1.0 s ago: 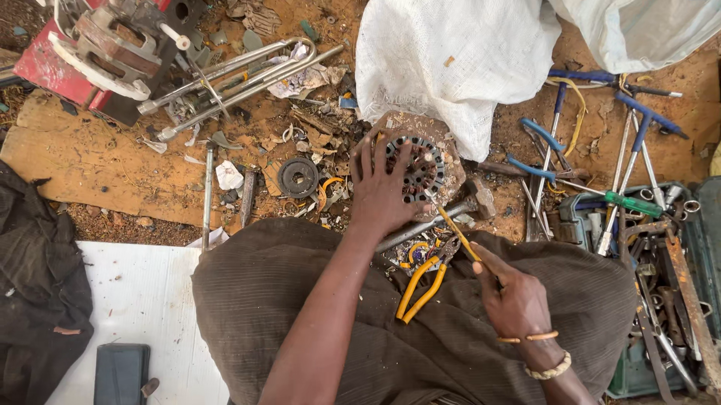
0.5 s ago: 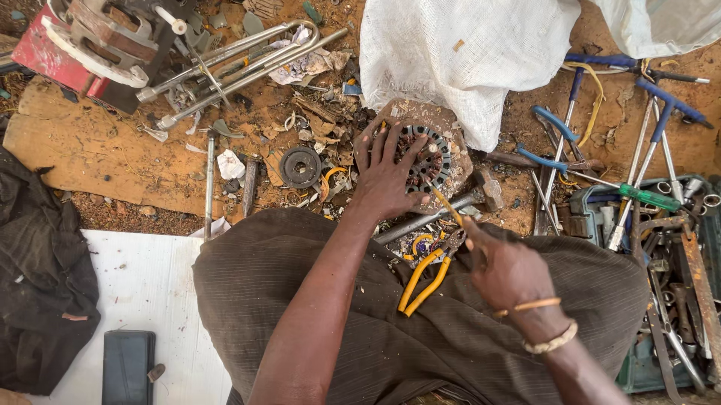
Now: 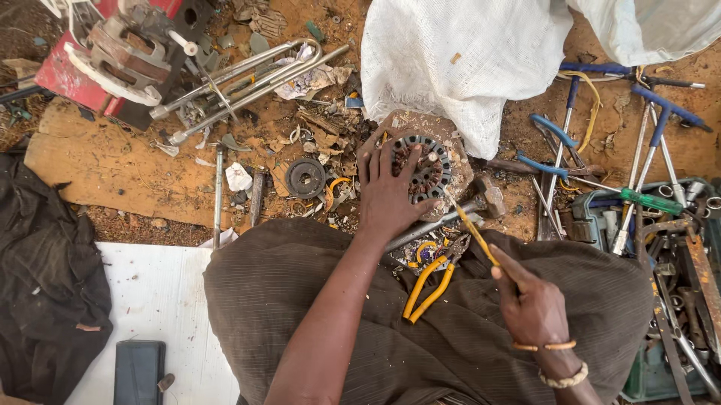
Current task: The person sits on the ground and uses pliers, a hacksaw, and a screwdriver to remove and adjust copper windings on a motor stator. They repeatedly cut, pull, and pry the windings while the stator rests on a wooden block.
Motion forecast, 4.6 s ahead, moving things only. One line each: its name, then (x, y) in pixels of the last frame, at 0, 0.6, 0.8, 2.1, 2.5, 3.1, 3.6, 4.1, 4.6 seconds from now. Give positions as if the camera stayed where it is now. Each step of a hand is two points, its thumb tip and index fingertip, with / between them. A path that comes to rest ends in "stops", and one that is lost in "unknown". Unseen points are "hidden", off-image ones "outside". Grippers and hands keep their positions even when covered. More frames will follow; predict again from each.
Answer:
yellow-framed hacksaw: (478, 237) (487, 221) (492, 217) hidden hidden hidden (485, 213) (487, 214) (480, 197)
left hand: (440, 205)/(418, 146) (435, 198)/(406, 162) (432, 159)/(402, 142) unknown
right hand: (491, 269)/(491, 245) (492, 257)/(500, 236) (495, 254)/(504, 235) unknown

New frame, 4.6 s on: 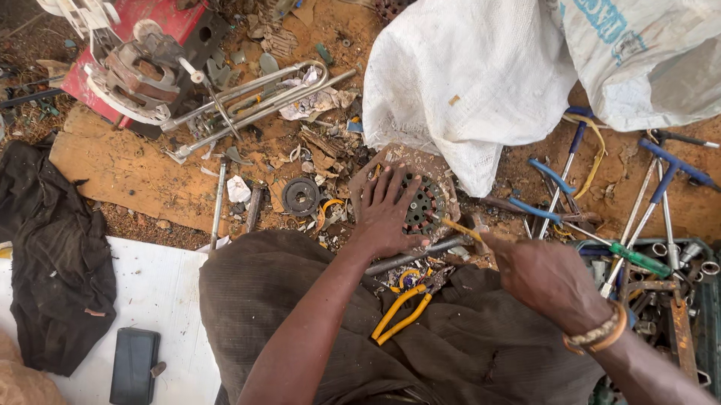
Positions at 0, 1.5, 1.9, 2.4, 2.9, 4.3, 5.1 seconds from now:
yellow-framed hacksaw: (470, 234) (449, 275) (451, 269) (448, 259) (444, 273) (450, 251) (441, 254)
left hand: (429, 247)/(415, 178) (425, 244)/(421, 167) (423, 246)/(424, 170) (364, 267)/(348, 259) (357, 257)/(351, 249) (415, 239)/(420, 171) (421, 245)/(418, 169)
right hand: (499, 253)/(486, 236) (460, 310)/(462, 284) (459, 306)/(465, 284) (453, 296)/(461, 274) (449, 306)/(456, 285) (471, 285)/(469, 263) (457, 287)/(448, 255)

